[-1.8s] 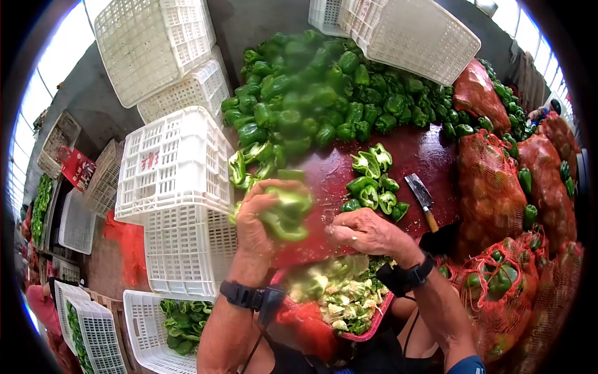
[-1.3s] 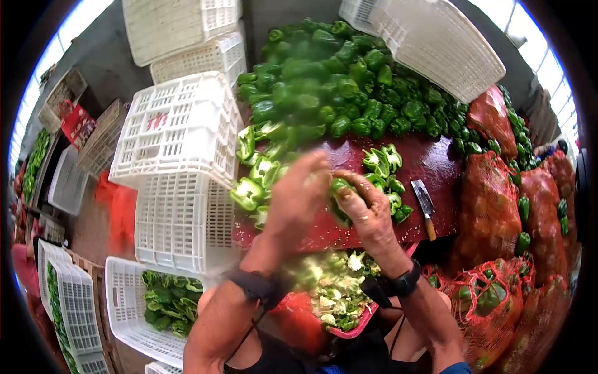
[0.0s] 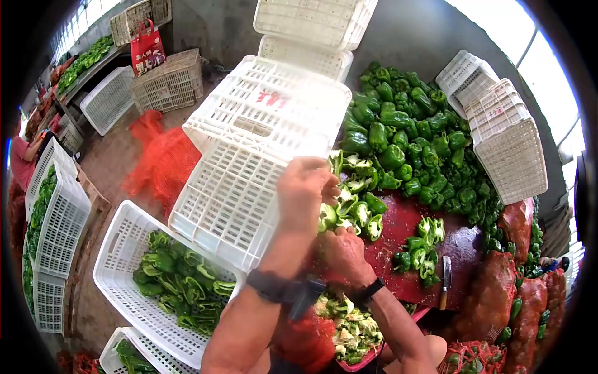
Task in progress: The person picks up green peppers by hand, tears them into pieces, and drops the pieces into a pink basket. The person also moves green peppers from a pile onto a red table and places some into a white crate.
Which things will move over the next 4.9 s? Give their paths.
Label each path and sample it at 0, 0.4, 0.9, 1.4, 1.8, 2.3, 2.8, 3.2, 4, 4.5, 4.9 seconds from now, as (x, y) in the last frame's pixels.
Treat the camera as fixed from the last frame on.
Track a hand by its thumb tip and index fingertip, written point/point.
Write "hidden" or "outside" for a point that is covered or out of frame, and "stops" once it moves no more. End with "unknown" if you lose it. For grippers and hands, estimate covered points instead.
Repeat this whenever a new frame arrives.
green pepper piece: hidden (337, 261) (333, 252) (320, 246) (317, 252) (321, 249) hidden hidden (406, 265) (418, 239) (427, 236)
left hand: (327, 168)/(326, 164) (362, 198)/(362, 196) (361, 206)/(358, 205) (346, 205)/(342, 204) (324, 226)/(317, 221) (319, 240)/(314, 237) (377, 240)/(367, 240) (391, 243)/(377, 248) (417, 241)/(415, 244) (423, 221)/(423, 217) (426, 231)/(429, 221)
right hand: (324, 247)/(329, 240) (339, 259)/(343, 257) (340, 254)/(341, 253) (330, 251)/(330, 243) (327, 249)/(331, 244) (330, 253)/(331, 241) (364, 261)/(371, 257) (386, 265)/(388, 254) (422, 256)/(418, 254) (415, 274)/(409, 264) (431, 251)/(426, 229)

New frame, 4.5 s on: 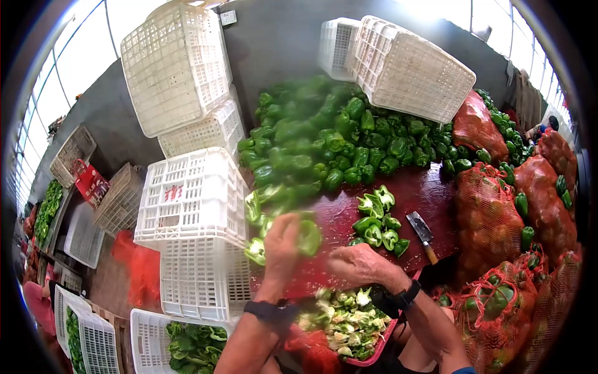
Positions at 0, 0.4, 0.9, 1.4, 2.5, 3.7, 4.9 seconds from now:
green pepper piece: (307, 237) (316, 229) (314, 270) hidden hidden hidden hidden
green pepper half with pale core: (256, 251) (256, 251) (256, 251) (256, 251) (254, 253) (270, 262) hidden
left hand: (299, 221)/(303, 216) (312, 226)/(319, 214) (283, 236)/(280, 236) (302, 248)/(298, 244) (273, 248)/(270, 242) (259, 237)/(263, 239) (320, 252)/(319, 249)
right hand: (330, 266)/(329, 257) (315, 243)/(313, 223) (328, 277)/(325, 266) (312, 268)/(312, 258) (263, 251)/(258, 247) (267, 257)/(268, 253) (312, 264)/(320, 258)

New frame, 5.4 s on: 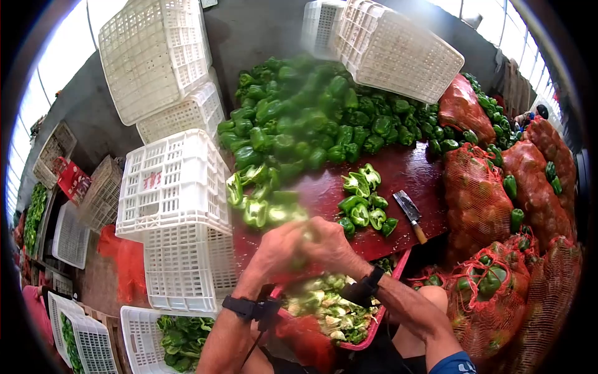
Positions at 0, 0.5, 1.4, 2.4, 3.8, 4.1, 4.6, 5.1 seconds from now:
green pepper half with pale core: (301, 251) (301, 249) (292, 233) (302, 237) hidden hidden hidden hidden
hollow green pepper half: hidden hidden hidden hidden (285, 285) (289, 260) hidden hidden
left hand: (301, 234)/(305, 225) (302, 233)/(305, 225) (287, 224)/(288, 209) (265, 212)/(260, 201) (239, 226)/(243, 225) (284, 226)/(298, 236) (308, 230)/(316, 231) (314, 232)/(317, 234)
right hand: (305, 237)/(309, 233) (301, 239)/(304, 233) (317, 236)/(310, 232) (301, 242)/(302, 229) (285, 287)/(283, 277) (290, 262)/(282, 248) (314, 250)/(310, 232) (315, 247)/(316, 238)

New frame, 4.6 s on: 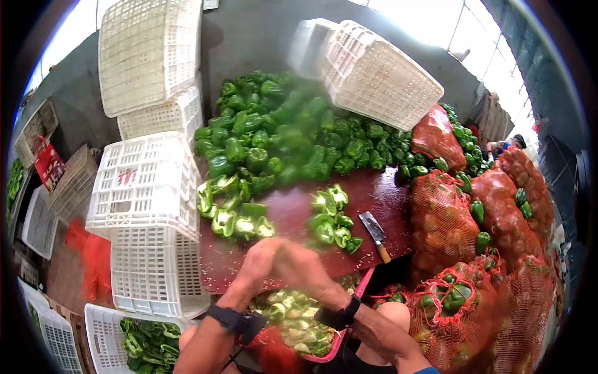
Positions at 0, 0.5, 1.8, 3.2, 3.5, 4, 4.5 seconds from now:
hollow green pepper half: hidden hidden (277, 249) (263, 273) (270, 282) (281, 278) (281, 270)
dark green pepper piece: hidden hidden hidden (310, 245) (306, 257) (300, 247) (302, 242)
left hand: (275, 242)/(283, 244) (281, 245)/(284, 247) (271, 233)/(275, 228) (268, 250)/(265, 251) (287, 261)/(289, 251) (293, 246)/(292, 242) (284, 240)/(291, 247)
right hand: (280, 262)/(277, 244) (281, 259)/(282, 250) (300, 252)/(287, 237) (306, 251)/(309, 242) (309, 246)/(298, 254) (309, 236)/(305, 241) (301, 249)/(302, 241)

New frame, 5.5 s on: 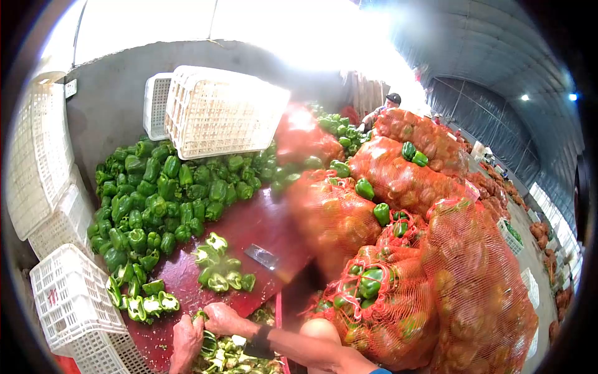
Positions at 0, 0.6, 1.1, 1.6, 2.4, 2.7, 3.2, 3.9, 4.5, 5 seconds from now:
hollow green pepper half: (207, 342) (196, 335) (184, 344) (172, 337) (174, 330) (163, 321) hidden hidden hidden hidden
dark green pepper piece: (200, 317) (190, 307) (183, 314) (176, 307) hidden hidden hidden hidden hidden hidden
small green pepper piece: hidden hidden hidden (205, 306) (181, 295) (164, 306) hidden hidden hidden hidden
left hand: (198, 321)/(196, 324) (189, 309)/(181, 313) (176, 318)/(173, 321) (159, 308)/(167, 298) (170, 299)/(172, 287) (153, 289)/(166, 298) (192, 295)/(211, 298) outside unknown
right hand: (201, 319)/(210, 316) (192, 313)/(204, 309) (192, 322)/(197, 317) (206, 305)/(201, 310) (182, 299)/(180, 286) (214, 321)/(208, 311) (189, 310)/(192, 297) (277, 312)/(279, 300) (307, 278)/(300, 278) (250, 261)/(251, 261)

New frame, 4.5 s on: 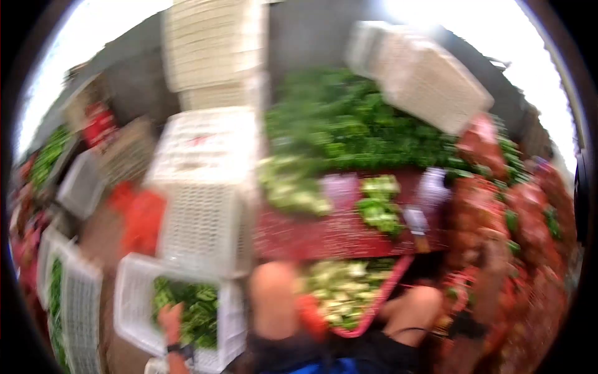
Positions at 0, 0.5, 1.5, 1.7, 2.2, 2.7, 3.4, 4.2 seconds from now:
small green pepper piece: hidden hidden (372, 182) (358, 179) (362, 189) (374, 187) hidden hidden
left hand: (180, 305)/(177, 306) (264, 229)/(264, 218) (359, 187)/(361, 193) (352, 181)/(363, 186) (355, 180)/(357, 187) (366, 177)/(374, 183) (364, 185)/(359, 204) (376, 191)/(371, 197)
right hand: (489, 237)/(483, 235) (435, 209)/(433, 211) (377, 183)/(370, 194) (358, 183)/(348, 194) (358, 197)/(360, 203) (375, 190)/(380, 182) (364, 206)/(367, 204) (372, 202)/(372, 200)

